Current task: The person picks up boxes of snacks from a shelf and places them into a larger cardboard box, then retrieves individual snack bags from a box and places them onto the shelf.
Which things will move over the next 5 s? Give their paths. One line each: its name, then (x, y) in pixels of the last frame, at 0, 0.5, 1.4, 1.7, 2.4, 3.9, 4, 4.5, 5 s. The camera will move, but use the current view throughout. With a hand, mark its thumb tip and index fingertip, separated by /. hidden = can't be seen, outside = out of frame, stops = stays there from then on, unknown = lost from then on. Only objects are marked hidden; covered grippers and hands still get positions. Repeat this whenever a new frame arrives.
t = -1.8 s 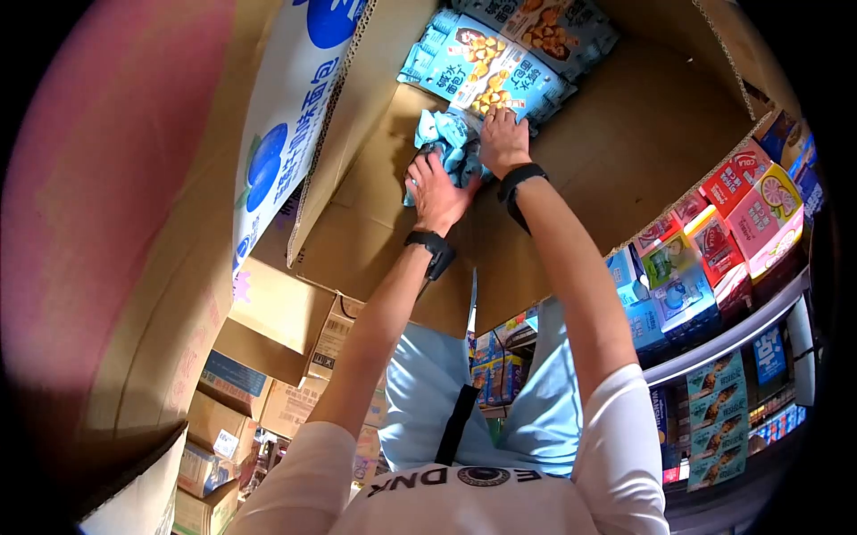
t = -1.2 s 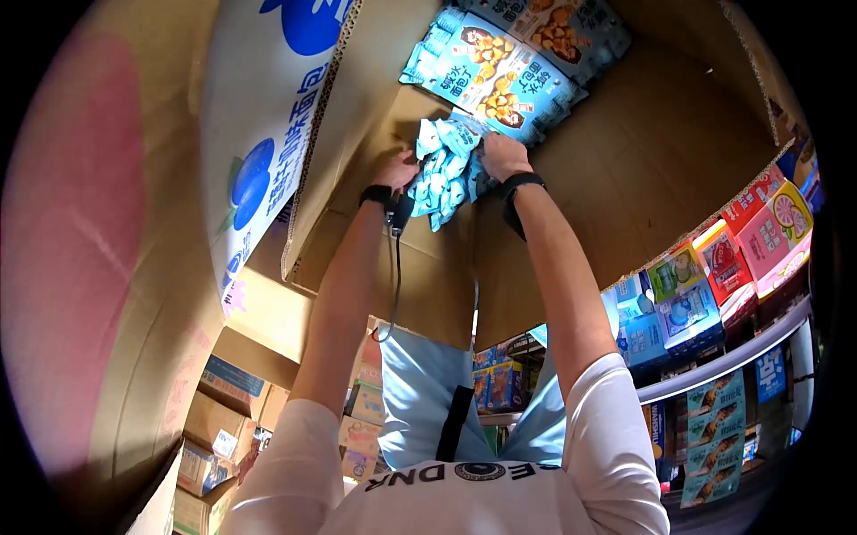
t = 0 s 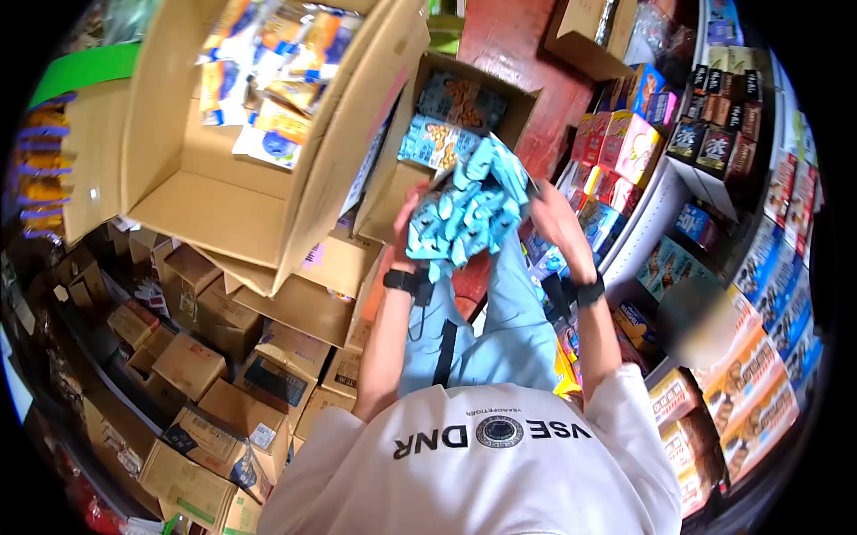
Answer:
blue display box of bread snack bags: (470, 207) (484, 472) outside outside outside outside outside stops
left hand: (411, 197)/(431, 183) (447, 380)/(481, 367) outside outside outside outside outside outside outside
right hand: (531, 199)/(532, 192) (522, 482)/(563, 438) outside/(451, 532) outside/(426, 525) unknown

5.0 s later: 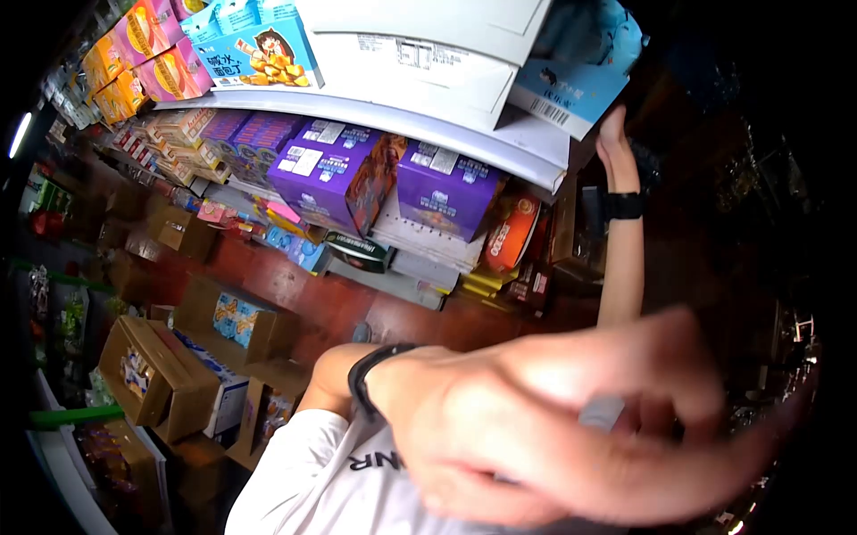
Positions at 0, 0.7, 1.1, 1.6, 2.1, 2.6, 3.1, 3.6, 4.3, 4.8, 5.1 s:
blue display box of bread snack bags: (226, 313) (226, 313) (226, 313) (226, 313) (226, 313) (226, 313) (226, 313) (226, 313) (241, 330) (248, 333) (248, 332)
left hand: (646, 397)/(723, 327) outside/(180, 526) (44, 353)/(35, 347) (53, 208)/(35, 186) outside (167, 98)/(142, 72) (217, 309)/(213, 311) (243, 329)/(248, 335) (246, 327)/(246, 346) (251, 332)/(254, 339) (251, 333)/(254, 339)

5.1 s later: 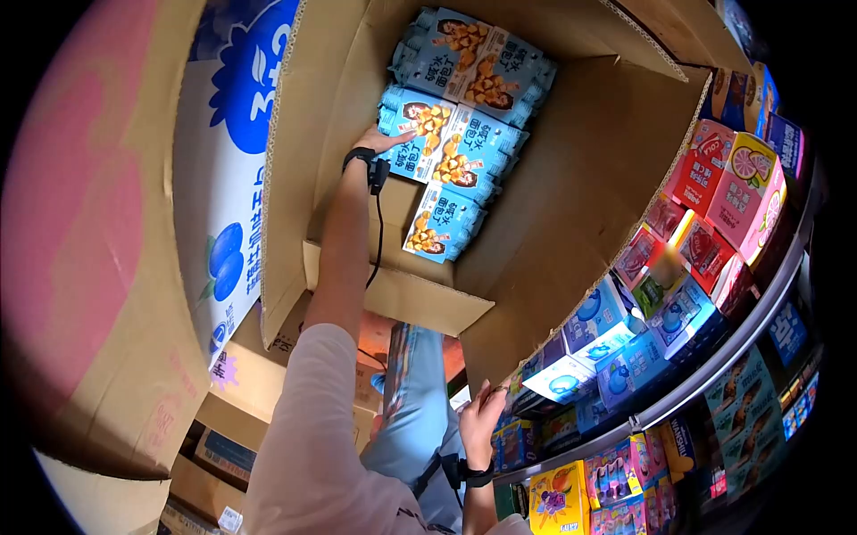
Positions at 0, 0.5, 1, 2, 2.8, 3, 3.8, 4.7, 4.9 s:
left hand: (412, 140)/(399, 126) (414, 150)/(385, 128) (412, 144)/(372, 133) (405, 135)/(391, 131) (393, 204)/(382, 196) (384, 205)/(374, 196) (402, 145)/(384, 136) (381, 164)/(389, 163) (383, 154)/(395, 147)
right hand: (484, 381)/(488, 372) (522, 388)/(568, 351) (541, 340)/(527, 324) (420, 182)/(428, 185) (726, 360)/(726, 340) (788, 344)/(796, 318) (396, 174)/(392, 147) (390, 148)/(412, 162) (376, 138)/(397, 153)

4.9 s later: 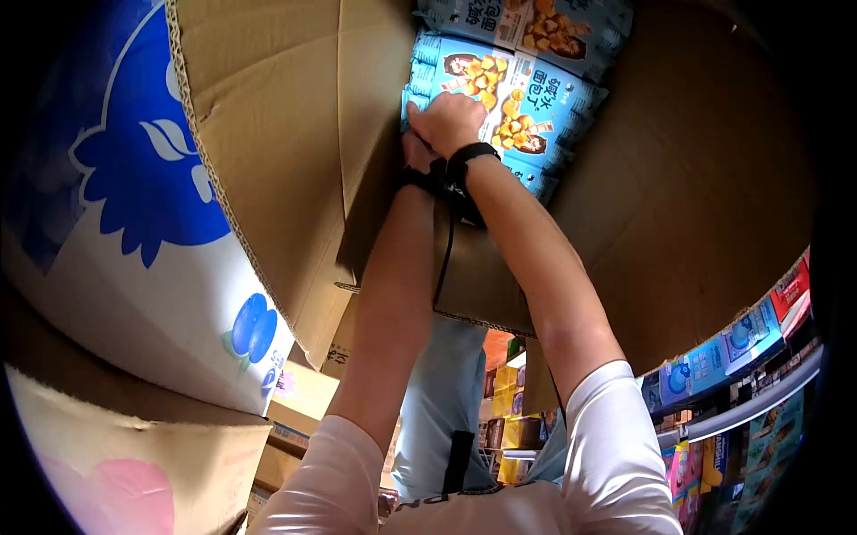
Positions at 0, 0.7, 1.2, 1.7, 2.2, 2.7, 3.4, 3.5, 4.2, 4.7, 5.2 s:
blue display box of bread snack bags: (455, 86) (450, 86) (452, 84) (450, 98) (453, 109) (444, 311) hidden hidden outside outside outside
left hand: (425, 121)/(439, 109) (442, 131)/(434, 123) (415, 101)/(426, 94) (393, 118)/(421, 105) (406, 122)/(439, 106) (301, 262)/(380, 204) unknown
right hand: (411, 107)/(442, 120) (434, 121)/(446, 129) (446, 123)/(449, 123) (459, 138)/(463, 131) (479, 135)/(481, 127) (549, 332)/(551, 295) unknown

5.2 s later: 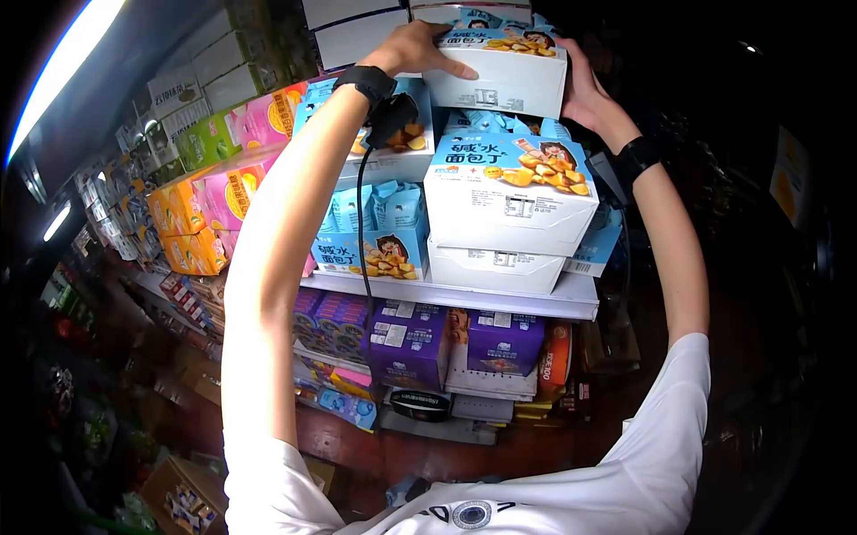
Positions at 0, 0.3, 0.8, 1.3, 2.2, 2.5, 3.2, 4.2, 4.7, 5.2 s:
blue display box of bread snack bags: (499, 64) (493, 76) (498, 76) (498, 79) (501, 89) (504, 87) (510, 73) (579, 66) (571, 60) (555, 54)
small light blue snack bag: (487, 120) (487, 120) (487, 120) (487, 120) (487, 120) (487, 120) (487, 120) (487, 120) (493, 117) (376, 66)
left hand: (472, 83)/(446, 31) (470, 85)/(439, 61) (482, 83)/(456, 52) (481, 61)/(452, 47) (489, 78)/(452, 32) (488, 82)/(455, 39) (475, 48)/(472, 46) (542, 19)/(530, 13) (513, 116)/(489, 99) (389, 65)/(402, 40)
right hand: (558, 36)/(530, 52) (540, 40)/(531, 63) (561, 55)/(565, 52) (550, 57)/(550, 59) (532, 79)/(569, 57) (547, 80)/(552, 60) (551, 47)/(539, 62) (652, 57)/(630, 46) (641, 54)/(620, 41) (629, 51)/(610, 36)

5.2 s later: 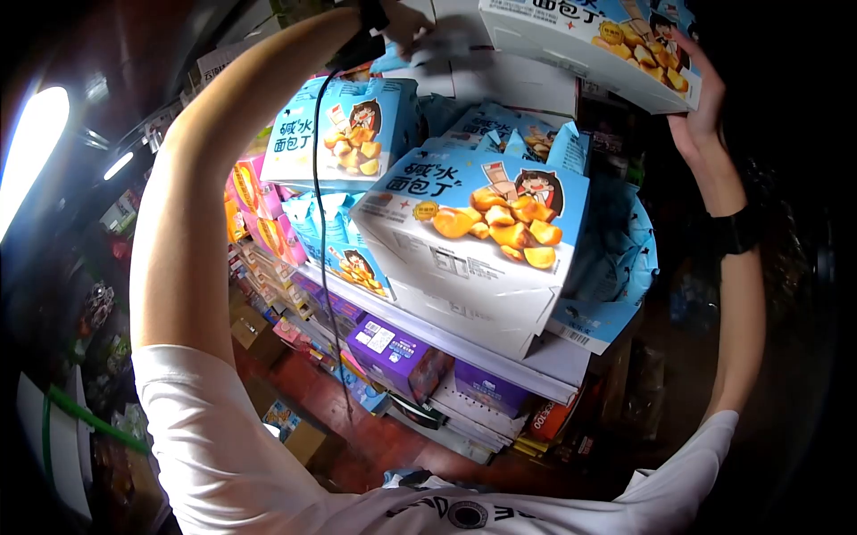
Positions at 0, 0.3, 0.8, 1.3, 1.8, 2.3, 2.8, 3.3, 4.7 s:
blue display box of bread snack bags: (592, 47) (592, 53) (568, 65) (495, 55) (521, 94) (518, 99) (524, 86) (524, 86) hidden
left hand: (407, 56)/(430, 28) (396, 80)/(413, 64) (424, 79)/(437, 79) (438, 10)/(431, 45) (495, 52)/(474, 61) (506, 68)/(485, 60) (330, 419)/(363, 398) (257, 462)/(261, 471) (268, 425)/(266, 430)
right hand: (696, 52)/(671, 29) (688, 57)/(667, 37) (670, 46)/(637, 35) (584, 15)/(564, 34) (582, 52)/(567, 81) (583, 58)/(565, 76) (674, 108)/(659, 64) (440, 525)/(442, 505) (288, 413)/(291, 406)

